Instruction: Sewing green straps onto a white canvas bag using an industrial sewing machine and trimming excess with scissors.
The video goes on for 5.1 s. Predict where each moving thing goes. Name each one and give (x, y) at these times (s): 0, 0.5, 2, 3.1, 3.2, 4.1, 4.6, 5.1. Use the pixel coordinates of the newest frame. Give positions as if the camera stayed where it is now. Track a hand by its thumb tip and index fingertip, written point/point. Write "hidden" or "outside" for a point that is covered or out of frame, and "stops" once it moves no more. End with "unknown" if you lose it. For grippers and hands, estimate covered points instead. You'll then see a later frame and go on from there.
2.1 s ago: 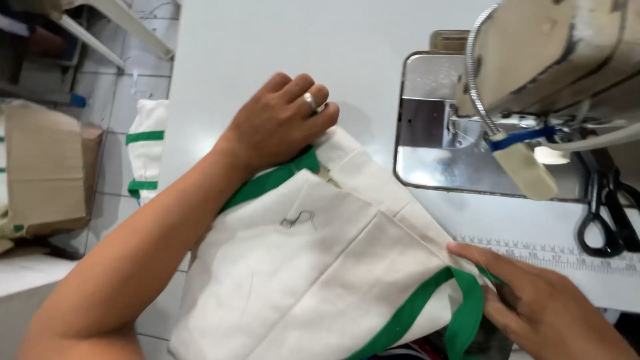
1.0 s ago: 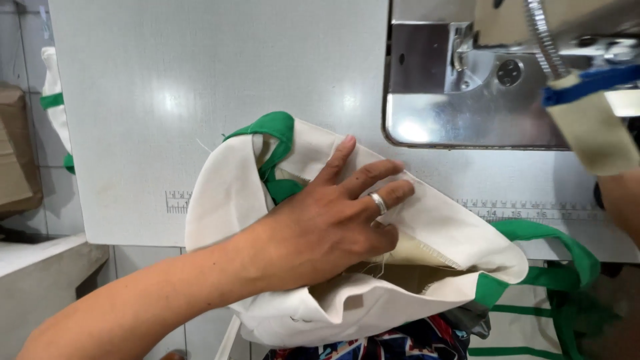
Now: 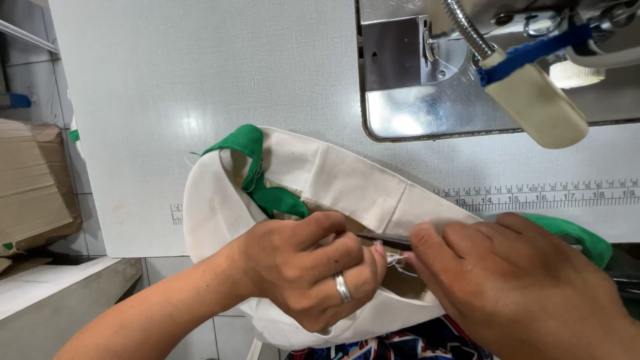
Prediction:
white canvas bag with green straps: (330, 230) (339, 242) (333, 238) (330, 236) (328, 236) (330, 226) stops
large black scissors: (470, 250) (572, 92) (501, 87) stops
clump of loose white thread: (396, 261) (111, 210) (123, 214) stops
left hand: (375, 276)/(382, 253) (15, 240)/(15, 196) (394, 202)/(381, 198) (382, 204)/(378, 198) (377, 194)/(371, 195) (338, 196)/(331, 179) (343, 162)/(334, 168) (352, 178)/(334, 185)
right hand: (430, 265)/(440, 267) (586, 100)/(578, 97) (437, 212)/(422, 205) (433, 224)/(413, 213) (436, 229)/(411, 215) (437, 219)/(418, 204) (453, 201)/(434, 193) (434, 221)/(410, 205)

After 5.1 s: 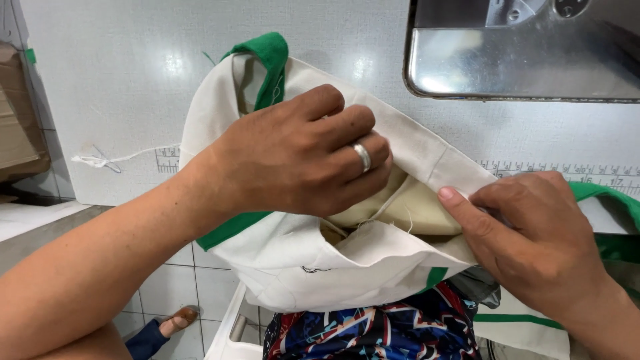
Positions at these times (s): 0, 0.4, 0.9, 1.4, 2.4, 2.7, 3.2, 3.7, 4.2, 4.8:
white canvas bag with green straps: (330, 195) (328, 195) (330, 197) (333, 195) (348, 211) (348, 209) (358, 206) (362, 218) (356, 212) (351, 211)
left hand: (387, 147)/(362, 153) (397, 152)/(382, 148) (394, 148)/(377, 156) (414, 162)/(385, 161) (405, 222)/(400, 148) (392, 174)/(407, 98) (396, 159)/(411, 85) (428, 137)/(441, 122) (443, 123)/(416, 129) (436, 119)/(417, 127)
right hand: (461, 204)/(441, 184) (468, 208)/(437, 191) (450, 206)/(447, 191) (466, 195)/(457, 186) (456, 231)/(438, 200) (456, 202)/(442, 160) (468, 200)/(466, 158) (486, 192)/(500, 165) (513, 177)/(520, 177) (515, 167)/(519, 187)

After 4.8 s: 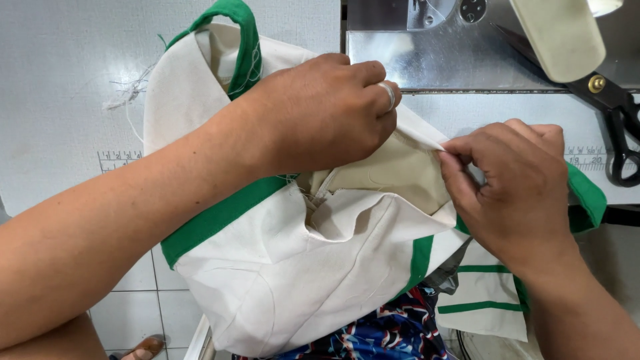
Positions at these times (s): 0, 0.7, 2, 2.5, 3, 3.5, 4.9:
white canvas bag with green straps: (305, 200) (312, 198) (266, 175) (262, 108) (255, 78) (288, 87) outside
left hand: (373, 109)/(359, 118) (367, 140)/(358, 119) (357, 120)/(392, 72) (372, 62)/outside unknown
right hand: (445, 149)/(450, 166) (447, 174)/(414, 159) (423, 166)/(412, 139) (431, 126)/(428, 94) (436, 78)/(438, 48) (441, 94)/(436, 71) outside

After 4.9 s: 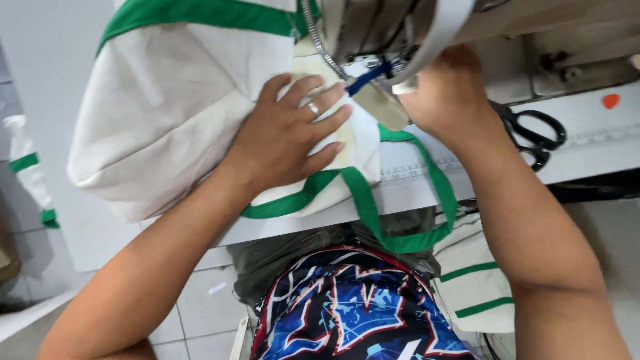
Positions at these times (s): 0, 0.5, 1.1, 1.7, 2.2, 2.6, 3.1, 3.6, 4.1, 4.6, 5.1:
white canvas bag with green straps: (225, 105) (220, 102) (203, 107) (203, 107) (203, 107) (203, 107) (203, 107) (203, 107) (201, 115) (204, 122) (199, 124)
large black scissors: (515, 125) (515, 125) (515, 125) (487, 114) (495, 170) (483, 183) (498, 122) (496, 87) stops
small beige fabric label: hidden (481, 46) (413, 139) (398, 150) (391, 145) (388, 144) (369, 133) (369, 134) (360, 133) stops
left hand: (342, 144)/(347, 112) (340, 151)/(344, 125) (418, 147)/(413, 153) (392, 147)/(399, 159) (388, 152)/(390, 154) (384, 149)/(379, 156) (362, 135)/(367, 140) (359, 127)/(364, 138) (361, 152)/(340, 161) (356, 150)/(348, 164) (352, 142)/(352, 145)
right hand: (379, 72)/(403, 65) (488, 52)/(490, 52) (426, 146)/(432, 135) (526, 164)/(524, 131) (505, 217)/(526, 221) (515, 233)/(510, 227) (491, 174)/(513, 174) (382, 131)/(390, 135) (374, 125)/(388, 120) (372, 126)/(390, 119) (366, 125)/(384, 115)

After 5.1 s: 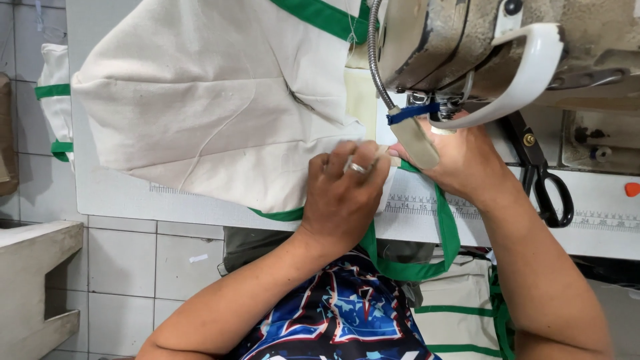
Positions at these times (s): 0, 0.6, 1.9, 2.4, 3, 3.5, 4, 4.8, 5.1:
small beige fabric label: (390, 156) (389, 139) (384, 136) (384, 136) (387, 138) (388, 139) (397, 123) (398, 134) (396, 134)
left hand: (378, 163)/(377, 167) (379, 169)/(383, 146) (373, 168)/(379, 141) (372, 170)/(378, 142) (373, 172)/(380, 146) (374, 174)/(383, 146) (373, 171)/(380, 137) (375, 172)/(387, 146) (375, 172)/(387, 146)
right hand: (395, 150)/(414, 144) (413, 137)/(426, 140) unknown

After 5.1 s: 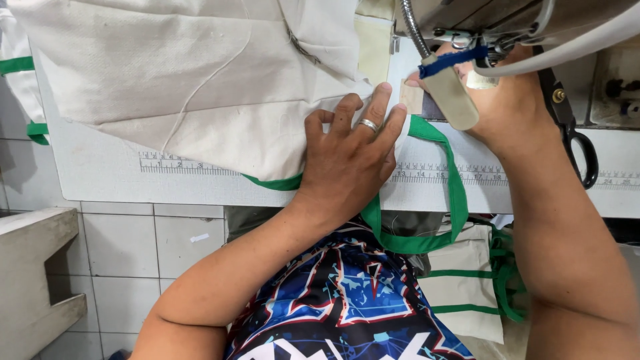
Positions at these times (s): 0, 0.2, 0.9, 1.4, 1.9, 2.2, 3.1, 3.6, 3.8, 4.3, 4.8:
large black scissors: (559, 104) (559, 104) (559, 104) (554, 148) (526, 73) (608, 115) (589, 105) (585, 122) stops
right hand: (417, 77)/(414, 85) (421, 77)/(414, 85) (416, 77)/(436, 82) (524, 54)/(554, 63) (515, 79)/(524, 76) (478, 87)/(519, 104) (475, 92)/(464, 84) (468, 94)/(494, 127) (463, 95)/(492, 127) (441, 104)/(478, 111) (475, 104)/(480, 109)

